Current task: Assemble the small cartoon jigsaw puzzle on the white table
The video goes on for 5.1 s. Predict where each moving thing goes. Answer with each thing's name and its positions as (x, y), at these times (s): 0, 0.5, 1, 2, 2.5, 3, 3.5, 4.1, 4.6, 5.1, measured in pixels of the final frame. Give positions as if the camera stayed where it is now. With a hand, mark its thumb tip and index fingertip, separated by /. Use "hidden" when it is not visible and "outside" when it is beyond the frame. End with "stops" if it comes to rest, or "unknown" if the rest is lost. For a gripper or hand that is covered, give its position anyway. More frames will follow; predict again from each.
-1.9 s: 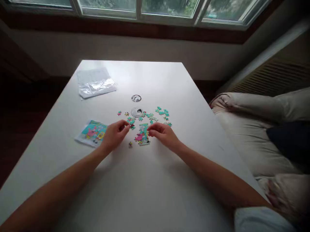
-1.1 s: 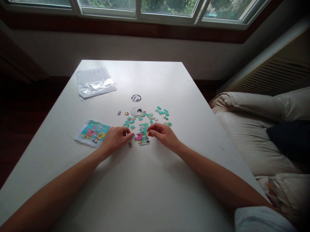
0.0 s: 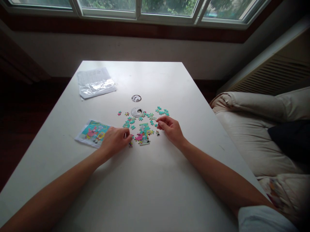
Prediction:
left hand: (131, 134)/(127, 139) (133, 136)/(131, 135) (133, 136)/(131, 135) (139, 145)/(140, 138) (137, 141)/(139, 139) (138, 140)/(137, 136) (138, 141)/(143, 135) (138, 142)/(144, 139) (129, 129)/(131, 127) (126, 126)/(128, 125)
right hand: (159, 122)/(157, 123) (160, 121)/(158, 122) (163, 118)/(161, 118) (171, 115)/(170, 116) (167, 118)/(167, 117) (165, 119)/(165, 119) (167, 118)/(166, 119) (170, 115)/(168, 117) (173, 121)/(171, 121) (170, 125)/(168, 123)

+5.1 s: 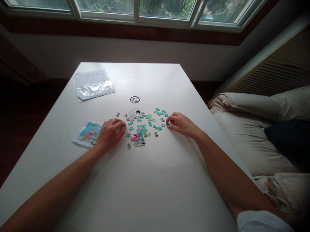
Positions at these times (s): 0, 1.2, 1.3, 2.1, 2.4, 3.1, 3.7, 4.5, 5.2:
yellow and pink puzzle piece: (125, 115) (125, 115) (125, 115) (126, 115) (124, 114) (124, 114) (124, 113) (132, 113) (143, 126)
left hand: (124, 128)/(126, 127) (129, 143)/(122, 144) (129, 145)/(122, 146) (126, 116)/(129, 115) (125, 116)/(125, 116) (125, 117)/(125, 114) (126, 113)/(124, 115) (130, 112)/(130, 114) (142, 126)/(142, 128)
right hand: (169, 126)/(167, 124) (169, 125)/(168, 123) (169, 124)/(168, 122) (168, 120)/(167, 121) (168, 120)/(167, 121) (168, 120)/(167, 121) (168, 119)/(167, 121) (166, 119)/(165, 120) (153, 129)/(154, 131)

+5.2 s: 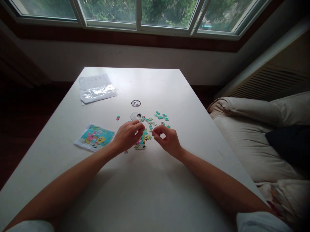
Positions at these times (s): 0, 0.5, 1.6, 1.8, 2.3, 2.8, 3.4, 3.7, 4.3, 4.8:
left hand: (142, 129)/(143, 132) (136, 148)/(142, 144) (137, 147)/(144, 144) (137, 147)/(144, 144) (137, 147)/(144, 143) (138, 144)/(143, 140) (136, 153)/(143, 141) (136, 159)/(142, 147) (135, 157)/(141, 148) (137, 158)/(144, 148)
right hand: (154, 133)/(155, 134) (150, 144)/(151, 147) (149, 146)/(147, 145) (149, 145)/(145, 143) (149, 145)/(144, 142) (149, 145)/(143, 140) (149, 147)/(144, 141) (149, 148)/(144, 141) (150, 146)/(145, 141) (164, 115)/(161, 116)

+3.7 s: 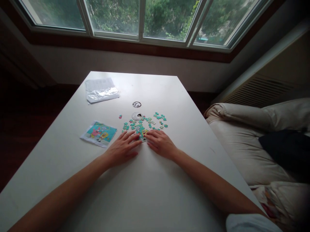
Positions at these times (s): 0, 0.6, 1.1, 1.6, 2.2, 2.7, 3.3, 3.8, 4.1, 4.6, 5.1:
yellow and teal puzzle piece: (161, 122) (161, 122) (162, 122) (163, 121) (162, 121) (151, 127) (149, 129) (148, 131) stops
right hand: (149, 143)/(145, 137) (150, 141)/(145, 137) (163, 115)/(161, 116) (162, 122)/(163, 122) (162, 124)/(161, 123) (152, 128)/(151, 127) (151, 129)/(150, 128) (149, 132)/(149, 133) (149, 132)/(149, 133) (152, 133)/(151, 132) (152, 137)/(147, 137)

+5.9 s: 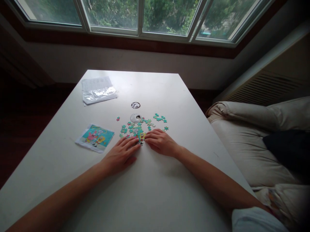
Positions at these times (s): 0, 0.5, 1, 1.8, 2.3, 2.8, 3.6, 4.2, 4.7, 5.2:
teal puzzle piece: (166, 128) (166, 128) (167, 127) (159, 128) (151, 135) (151, 134) (150, 135) (152, 133) (159, 126) (159, 127)
left hand: (135, 157)/(141, 147) (134, 157)/(141, 147) (134, 157)/(142, 147) (134, 157)/(142, 147) (135, 157)/(142, 147) (135, 157)/(142, 148) (135, 157)/(142, 148) (135, 157)/(142, 147) (135, 157)/(142, 151) (136, 159)/(143, 153)
right hand: (150, 143)/(145, 143) (167, 127)/(168, 128) (168, 129)/(167, 128) (162, 129)/(159, 129) (153, 134)/(149, 133) (155, 134)/(151, 133) (153, 136)/(149, 135) (155, 134)/(151, 134) (161, 127)/(158, 123) (161, 127)/(159, 124)

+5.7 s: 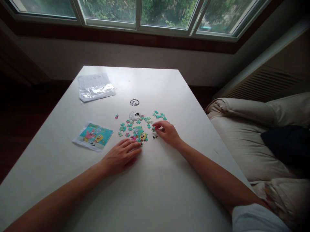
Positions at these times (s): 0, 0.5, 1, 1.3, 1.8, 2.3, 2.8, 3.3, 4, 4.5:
dark patterned puzzle piece: (155, 137) (154, 137) (154, 137) (155, 136) (154, 136) (144, 140) stops
right hand: (157, 129)/(153, 127) (155, 136)/(159, 136) (156, 139)/(157, 138) (157, 139)/(155, 135) (157, 139)/(156, 138) (146, 141)/(145, 142) (145, 140)/(146, 141) (150, 146)/(145, 144) (151, 148)/(146, 144) (150, 146)/(144, 139)

